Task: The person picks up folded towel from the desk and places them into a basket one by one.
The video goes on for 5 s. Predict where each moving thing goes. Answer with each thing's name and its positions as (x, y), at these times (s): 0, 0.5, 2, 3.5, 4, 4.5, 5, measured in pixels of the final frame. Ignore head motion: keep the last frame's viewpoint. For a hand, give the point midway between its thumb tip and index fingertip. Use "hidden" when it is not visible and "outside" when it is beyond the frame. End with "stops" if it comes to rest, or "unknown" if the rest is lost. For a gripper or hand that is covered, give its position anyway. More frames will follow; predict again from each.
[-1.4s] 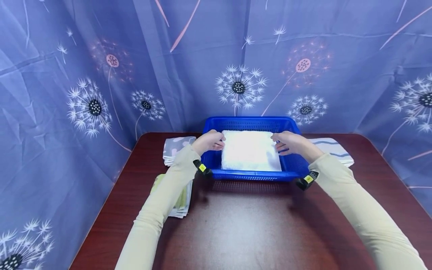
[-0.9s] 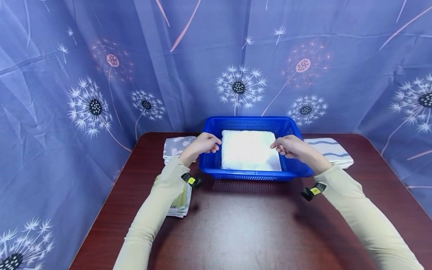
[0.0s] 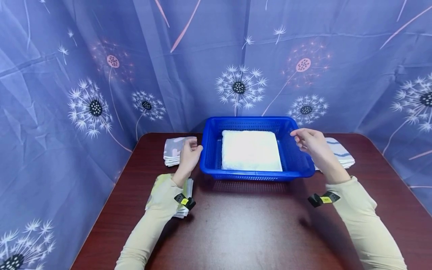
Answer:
white towel with blue stripes: (338, 153) (338, 153) (338, 153) (322, 152) (321, 151) (321, 153) (323, 156)
left hand: (201, 143) (209, 154) (209, 158) stops
right hand: (296, 132) (313, 134) (338, 144) (351, 152) (346, 151) (346, 153) (346, 155)

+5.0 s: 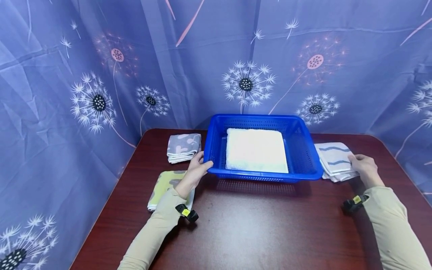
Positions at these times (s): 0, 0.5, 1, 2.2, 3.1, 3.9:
white towel with blue stripes: (335, 160) (337, 163) (338, 165) (339, 171) (340, 174) hidden
right hand: (356, 157) (356, 160) (357, 160) (358, 166) (358, 169) unknown

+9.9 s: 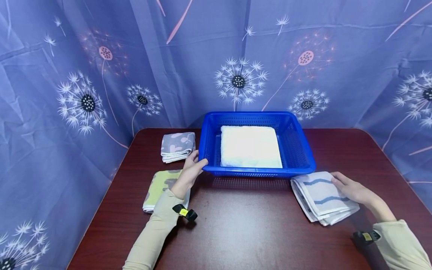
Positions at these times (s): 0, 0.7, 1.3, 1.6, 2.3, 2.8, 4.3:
white towel with blue stripes: (324, 197) (319, 200) (314, 202) (310, 202) (305, 203) (298, 204) (282, 206)
right hand: (333, 177) (333, 178) (329, 179) (327, 181) (322, 183) (314, 186) (297, 194)

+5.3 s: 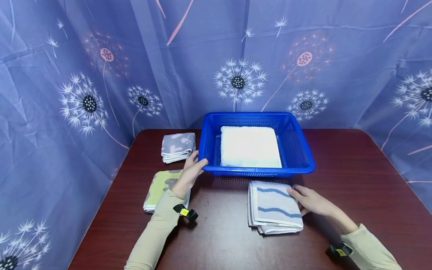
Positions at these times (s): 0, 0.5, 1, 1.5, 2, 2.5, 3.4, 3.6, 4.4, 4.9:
white towel with blue stripes: (275, 206) (269, 207) (263, 208) (259, 207) (258, 207) (259, 207) (258, 207) (258, 206) (255, 204) (254, 197)
left hand: (208, 157) (209, 157) (209, 157) (208, 155) (203, 169) (225, 190) (242, 191) (241, 189) (237, 182) (236, 175)
right hand: (289, 194) (284, 194) (279, 195) (275, 196) (279, 194) (278, 196) (277, 192) (276, 191) (273, 185) (273, 179)

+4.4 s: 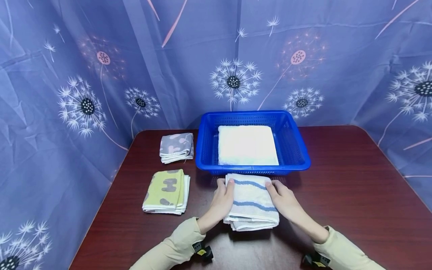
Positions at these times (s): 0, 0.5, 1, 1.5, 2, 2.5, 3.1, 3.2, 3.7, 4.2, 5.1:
white towel with blue stripes: (252, 201) (251, 195) (248, 187) (245, 180) (244, 172) (244, 159) (244, 150) (244, 147) (245, 141) stops
left hand: (233, 181) (232, 173) (229, 166) (228, 160) (226, 152) (224, 145) (224, 142) (223, 142) (228, 137) (233, 135) (236, 136)
right hand: (269, 183) (269, 176) (266, 168) (265, 162) (263, 155) (265, 145) (263, 141) (262, 140) (262, 137) (263, 135) (260, 142)

